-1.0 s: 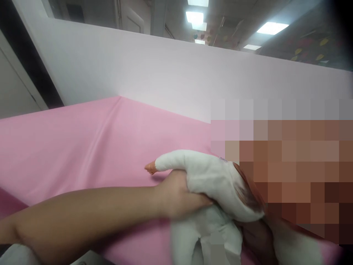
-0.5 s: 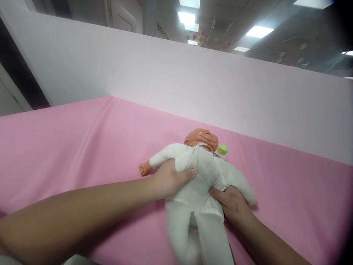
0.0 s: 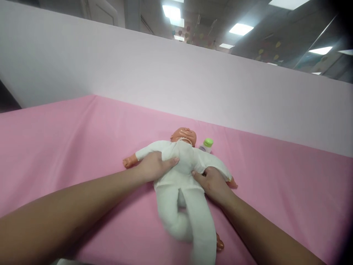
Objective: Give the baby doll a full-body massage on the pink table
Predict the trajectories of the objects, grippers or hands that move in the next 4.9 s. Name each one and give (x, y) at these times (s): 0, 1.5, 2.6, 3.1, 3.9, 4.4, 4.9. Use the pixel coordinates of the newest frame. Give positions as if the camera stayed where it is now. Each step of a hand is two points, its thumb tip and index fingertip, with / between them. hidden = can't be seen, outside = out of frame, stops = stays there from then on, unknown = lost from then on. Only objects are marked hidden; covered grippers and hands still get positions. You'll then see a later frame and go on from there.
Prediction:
right hand: (192, 171)/(199, 181) (203, 188)/(193, 158) (197, 173)/(194, 169) (198, 127)/(190, 126) (187, 131)/(188, 132) (184, 133)/(187, 131) (189, 133)/(188, 131)

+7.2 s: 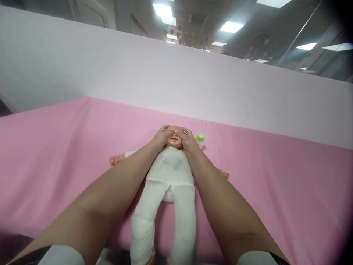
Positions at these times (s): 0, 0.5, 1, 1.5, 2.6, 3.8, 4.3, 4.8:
left hand: (176, 130)/(172, 127) (169, 129)/(169, 125) (174, 130)/(171, 127) (171, 130)/(169, 125) (169, 134)/(169, 129) (171, 138)/(171, 132) (171, 138)/(170, 132) (169, 134)/(169, 133)
right hand: (176, 131)/(182, 128) (180, 132)/(182, 127) (176, 129)/(181, 128) (180, 133)/(181, 127) (185, 134)/(181, 136) (175, 139)/(180, 135) (175, 138)/(180, 133) (181, 136)/(180, 134)

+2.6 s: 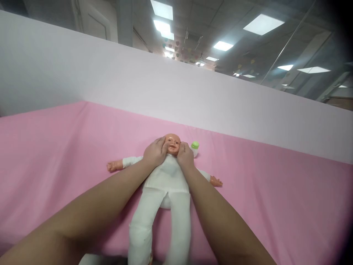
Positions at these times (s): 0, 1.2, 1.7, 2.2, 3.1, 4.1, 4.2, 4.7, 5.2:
left hand: (167, 142)/(166, 137) (169, 145)/(169, 140) (169, 145)/(168, 139) (167, 142)/(166, 140) (164, 140)/(165, 145) stops
right hand: (181, 142)/(178, 143) (173, 146)/(176, 143) (173, 146)/(177, 141) (178, 143)/(177, 141) (181, 143)/(177, 144) (179, 143)/(177, 149) (175, 145)/(177, 149) (173, 146)/(176, 150) (172, 146)/(177, 149)

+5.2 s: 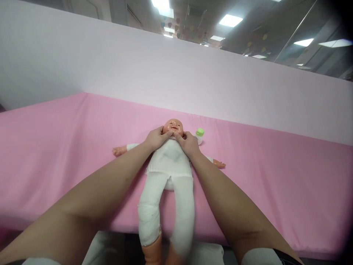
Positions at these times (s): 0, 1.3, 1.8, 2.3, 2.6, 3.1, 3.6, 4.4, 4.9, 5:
left hand: (172, 132)/(169, 131) (169, 130)/(169, 130) (165, 126)/(161, 123) (193, 118)/(192, 124) (199, 122)/(198, 128) (182, 120)/(187, 125) (151, 122)/(168, 125) (141, 119)/(163, 123) (151, 123)/(176, 128) (150, 122)/(174, 127)
right hand: (175, 133)/(180, 137) (178, 133)/(180, 137) (191, 136)/(192, 131) (198, 140)/(200, 127) (198, 142)/(199, 127) (196, 141)/(202, 126) (154, 168)/(155, 139) (152, 167)/(157, 140) (146, 180)/(150, 140) (151, 169)/(156, 137)

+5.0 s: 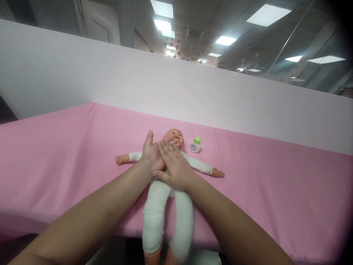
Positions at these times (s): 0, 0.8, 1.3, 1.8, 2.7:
left hand: (152, 130)/(174, 135) (158, 132)/(178, 135) (145, 128)/(162, 131) (159, 132)/(178, 138) (159, 132)/(175, 136)
right hand: (152, 173)/(157, 143) (151, 177)/(156, 144) (153, 178)/(152, 153) (150, 177)/(157, 144) (150, 178)/(157, 144)

